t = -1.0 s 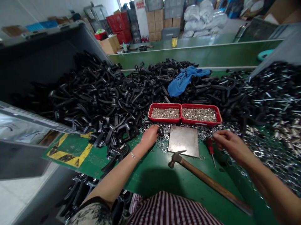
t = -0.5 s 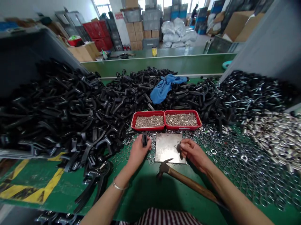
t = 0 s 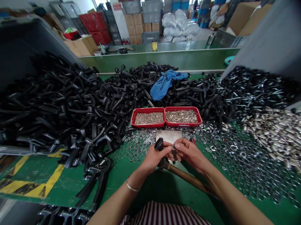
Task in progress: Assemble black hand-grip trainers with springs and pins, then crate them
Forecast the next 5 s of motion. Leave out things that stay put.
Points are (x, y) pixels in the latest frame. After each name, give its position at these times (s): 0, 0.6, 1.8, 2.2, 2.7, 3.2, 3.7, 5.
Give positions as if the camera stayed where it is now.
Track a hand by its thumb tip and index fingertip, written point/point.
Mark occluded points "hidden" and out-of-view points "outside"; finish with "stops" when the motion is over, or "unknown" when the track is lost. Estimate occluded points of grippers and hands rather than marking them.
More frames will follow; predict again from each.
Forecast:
black gripper handle with slotted head: (159, 146) (158, 144) (154, 144) (157, 147) (165, 148) (168, 156) (160, 145) (166, 146)
steel spring with black slider: (174, 150) (176, 146) (151, 129) (152, 135) (160, 140) (164, 145) (154, 131) (160, 132)
adjustment screw with black knob: hidden hidden hidden hidden hidden hidden (236, 130) (173, 143)
left hand: (172, 148)/(173, 148) (161, 149)/(162, 138) (157, 133)/(157, 136) (158, 135)/(160, 139) (164, 140)/(166, 140) (169, 145)/(170, 146) (162, 133)/(163, 137) (166, 134)/(168, 139)
right hand: (176, 145)/(176, 146) (178, 145)/(177, 141) (189, 159)/(187, 160) (192, 159)/(190, 160) (171, 144)/(168, 145) (172, 151)/(170, 152) (236, 129)/(231, 128) (177, 148)/(175, 143)

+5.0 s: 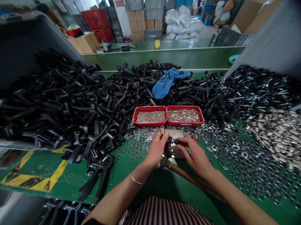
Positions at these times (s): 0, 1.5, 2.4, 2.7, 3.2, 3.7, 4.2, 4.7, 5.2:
wooden-handled claw hammer: (188, 177) (188, 177) (190, 176) (192, 176) (215, 171) (208, 163) (202, 156) (203, 150) (203, 150)
black gripper handle with slotted head: (168, 144) (169, 154) (167, 144) (167, 144) (167, 144) (171, 146) (170, 146) (177, 149) (177, 155)
steel spring with black slider: (163, 131) (164, 144) (177, 140) (177, 140) (177, 140) (177, 140) (182, 141) (188, 141) (181, 143)
adjustment screw with black knob: (175, 141) (172, 149) (172, 149) (172, 149) (172, 149) (172, 149) (172, 150) hidden hidden
left hand: (168, 133)/(170, 137) (169, 141)/(168, 143) (178, 116)/(178, 118) (178, 114)/(178, 115) (167, 132)/(166, 133) (174, 138)/(171, 139) (175, 151)/(171, 131) (182, 150)/(176, 132) (146, 92)/(148, 92)
right hand: (179, 147)/(177, 141) (173, 147)/(171, 156) (183, 177)/(183, 175) (183, 176)/(184, 175) (205, 164)/(203, 160) (198, 156)/(196, 152) (191, 151)/(186, 139) (183, 144)/(178, 146) (181, 144)/(180, 149)

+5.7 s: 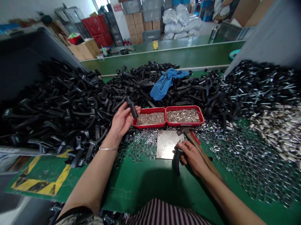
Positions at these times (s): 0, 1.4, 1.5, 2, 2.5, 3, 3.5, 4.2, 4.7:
black gripper handle with slotted head: (176, 159) (181, 174) (180, 179) (172, 158) (171, 153) (171, 153) (171, 153) (172, 154) (176, 149)
black gripper handle with curved hook: (132, 108) (172, 156) (172, 161) (167, 149) (166, 145) (166, 145) (168, 142) (170, 140) (168, 142)
steel spring with black slider: (180, 143) (184, 151) (185, 156) (179, 148) (175, 142) stops
left hand: (132, 109)/(131, 104) (180, 163)/(175, 154) (181, 171)/(175, 160) (178, 154)/(172, 146) (175, 115)/(175, 118) (173, 113)/(175, 113) (169, 139)/(169, 138) (172, 144)/(171, 145) (177, 157)/(174, 145)
right hand: (179, 144)/(180, 149) (179, 153)/(178, 159) (178, 158)/(177, 164) (179, 135)/(179, 134) (180, 114)/(181, 115) (186, 111)/(183, 110) (178, 136)/(180, 138) (189, 142)/(194, 140) (194, 145)/(194, 138)

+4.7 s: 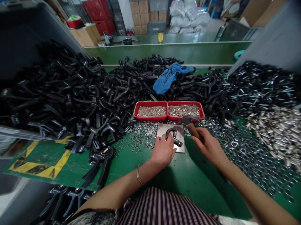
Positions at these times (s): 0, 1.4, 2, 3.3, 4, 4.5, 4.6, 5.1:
wooden-handled claw hammer: (205, 145) (218, 136) stops
red-handled screwdriver: hidden (182, 123) (175, 127) hidden hidden hidden hidden (187, 130)
black gripper handle with slotted head: (174, 142) (165, 145) (165, 145) (166, 144) (165, 146) (167, 146) (165, 147) (165, 143)
black gripper handle with curved hook: (167, 135) (175, 145) (175, 147) (175, 142) stops
steel spring with black slider: (174, 134) (168, 132) stops
adjustment screw with black knob: (180, 144) hidden hidden (159, 136) stops
left hand: (176, 149)/(173, 138) (170, 142)/(168, 134) (169, 142)/(167, 134) (144, 110)/(145, 111) (170, 135)/(167, 136) (168, 137)/(169, 138) (167, 138)/(171, 138) (161, 118)/(161, 117)
right hand: (193, 138)/(193, 132) (178, 124)/(180, 125) (171, 131)/(173, 130) (158, 112)/(159, 111) (158, 108)/(157, 108) (165, 111)/(164, 111) (172, 119)/(171, 120) (177, 137)/(179, 139)

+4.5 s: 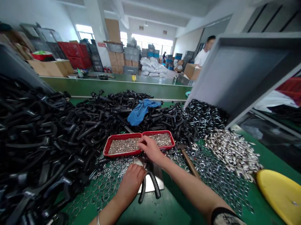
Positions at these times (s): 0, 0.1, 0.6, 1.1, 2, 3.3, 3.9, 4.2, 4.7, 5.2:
wooden-handled claw hammer: (190, 166) (190, 166) (190, 166) (190, 166) (190, 166) (195, 169) (171, 190) (172, 190) (179, 191) (180, 187)
black gripper handle with curved hook: (153, 179) (151, 181) (151, 181) (150, 181) (149, 183) (148, 181) (148, 184) (148, 184) (150, 181) (150, 179)
left hand: (143, 175)/(145, 175) (142, 177)/(146, 175) (134, 154)/(134, 153) (124, 146)/(125, 147) (120, 146)/(120, 145) (132, 160)/(134, 159) (134, 169)/(134, 169) (134, 168)/(136, 169) (146, 161)/(147, 163) (149, 165)/(149, 165)
right hand: (138, 145)/(137, 146) (144, 154)/(143, 154) (152, 174)/(153, 175) (145, 174)/(145, 175) (146, 176)/(146, 178) (184, 163)/(187, 162) (158, 183)/(162, 190) (158, 179)/(161, 189) (171, 169)/(167, 177) (169, 173)/(167, 176)

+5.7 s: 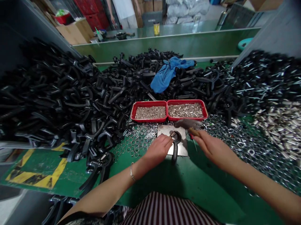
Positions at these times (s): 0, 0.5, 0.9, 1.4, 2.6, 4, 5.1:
wooden-handled claw hammer: (212, 148) (208, 145) (205, 156) (223, 181) (253, 191) stops
black gripper handle with slotted head: (165, 149) (165, 149) (164, 145) (78, 178) (89, 177) stops
black gripper handle with curved hook: (175, 146) (176, 148) (176, 150) (91, 180) (98, 181) stops
black gripper handle with slotted head: hidden hidden hidden hidden (80, 116) (149, 142) (166, 140)
steel spring with black slider: hidden hidden hidden hidden hidden (204, 157) (179, 148)
left hand: (172, 145)/(174, 142) (172, 146)/(174, 143) (169, 148)/(165, 147) (90, 178)/(86, 176) (88, 114)/(90, 115) (142, 142)/(145, 139) (177, 142)/(175, 139)
right hand: (196, 139)/(195, 140) (190, 136)/(191, 139) (189, 147)/(188, 149) (217, 181)/(209, 168) (244, 120)/(245, 124) (209, 149)/(205, 145) (181, 141)/(183, 143)

